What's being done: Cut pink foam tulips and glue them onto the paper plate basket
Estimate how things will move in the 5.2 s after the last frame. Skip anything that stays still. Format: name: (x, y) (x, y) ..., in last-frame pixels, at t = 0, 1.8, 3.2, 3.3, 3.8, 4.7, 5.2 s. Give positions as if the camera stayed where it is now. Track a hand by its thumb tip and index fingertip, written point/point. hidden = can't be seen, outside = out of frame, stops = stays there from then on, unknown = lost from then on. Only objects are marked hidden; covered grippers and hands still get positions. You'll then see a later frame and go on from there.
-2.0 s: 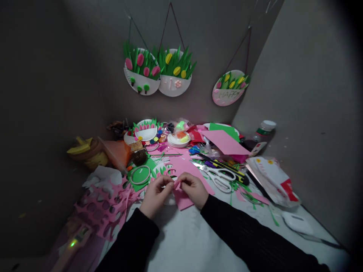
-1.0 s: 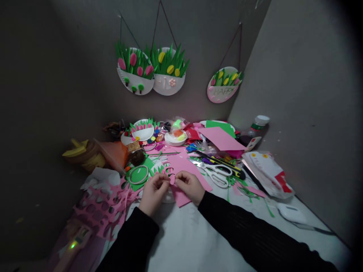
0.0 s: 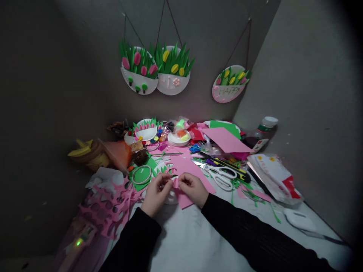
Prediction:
pink sheet with oval cutouts along one edge: (188, 168) (283, 139) (223, 152) stops
small pink foam tulip: (176, 182) (169, 193) (173, 193) (174, 193) (180, 193) stops
thin white tape roll: (142, 175) (142, 175) (142, 175) (142, 175) (149, 172) (183, 168) (182, 171)
left hand: (173, 182)/(173, 179) (171, 192)/(170, 195) (173, 193)/(171, 200) (175, 192)/(173, 200) (149, 183)/(151, 184) (182, 182)/(182, 189) (180, 184)/(180, 189)
right hand: (178, 183)/(178, 185) (246, 149)/(244, 136) (176, 190)/(178, 194) (176, 190)/(179, 194) (184, 188)/(184, 194) (192, 175)/(188, 171) (191, 175)/(187, 174)

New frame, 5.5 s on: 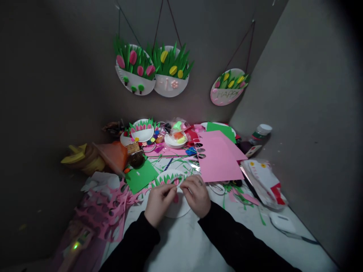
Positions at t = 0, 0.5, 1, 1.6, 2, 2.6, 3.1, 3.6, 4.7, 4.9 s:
small pink foam tulip: (176, 198) (176, 198) (177, 194) (176, 197) (177, 195) (177, 189) (175, 190) stops
thin white tape roll: (176, 182) (141, 178) stops
left hand: (177, 189)/(180, 192) (156, 181)/(155, 178) (176, 190)/(174, 198) (180, 192)/(176, 199) (178, 189)/(177, 197) (177, 189)/(175, 195) (174, 189)/(174, 195) (178, 191)/(177, 196) (174, 190)/(174, 196) (174, 191)/(175, 196)
right hand: (185, 187)/(181, 189) (184, 187)/(180, 186) (183, 187)/(182, 182) (178, 194)/(179, 185) (179, 192)/(179, 183) (179, 187)/(183, 180) (179, 189)/(179, 191) (180, 190)/(178, 191) (180, 189)/(178, 189) (179, 190)/(175, 191)

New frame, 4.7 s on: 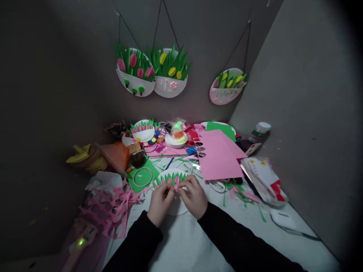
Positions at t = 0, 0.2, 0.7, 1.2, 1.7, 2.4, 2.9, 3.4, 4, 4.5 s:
right hand: (181, 187)/(178, 186) (179, 188)/(176, 189) (180, 188)/(177, 191) (200, 171)/(197, 164) (182, 186)/(180, 188) (180, 186)/(182, 190) (180, 189)/(181, 192) (181, 187)/(182, 190) (179, 188)/(181, 188) (181, 187)/(181, 184)

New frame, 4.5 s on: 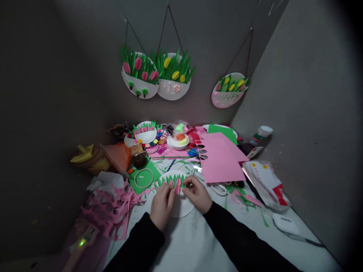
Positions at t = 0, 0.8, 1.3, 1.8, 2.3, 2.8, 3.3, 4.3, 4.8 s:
small pink foam tulip: (178, 189) (179, 191) (178, 191) (178, 189) (178, 190) (179, 190) (190, 178) stops
left hand: (175, 189)/(176, 194) (180, 190)/(178, 196) (178, 189)/(177, 197) (176, 189)/(176, 196) (178, 191)/(176, 195) (176, 190)/(177, 195) (155, 192)/(148, 184) (160, 196)/(157, 187) (162, 199)/(157, 188)
right hand: (183, 189)/(183, 186) (180, 189)/(183, 194) (178, 191)/(183, 194) (180, 189)/(183, 190) (181, 188)/(185, 193) (181, 188)/(185, 193) (192, 177)/(193, 181) stops

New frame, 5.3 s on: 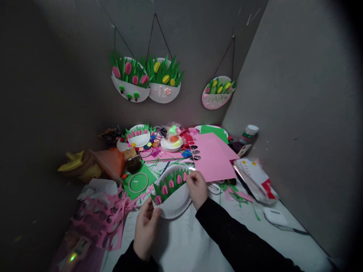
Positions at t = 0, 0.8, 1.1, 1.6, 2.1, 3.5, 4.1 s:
small pink foam tulip: (185, 177) (185, 176) (185, 176) (184, 178) (172, 175) stops
paper plate basket with grass and pink tulips: (173, 192) (173, 192) (173, 192) (171, 192) (161, 189) (166, 178) (166, 181)
left hand: (159, 207)/(156, 194) (158, 204)/(157, 195) (157, 204)/(155, 193) (154, 203)/(150, 193) (148, 198)/(144, 190) (139, 190)/(143, 189) (142, 192)/(146, 191)
right hand: (188, 177)/(190, 181) (185, 176)/(192, 170) (185, 176)/(192, 170) (185, 178)/(190, 171) (181, 183)/(185, 186) (182, 184)/(183, 173) (169, 201)/(169, 176)

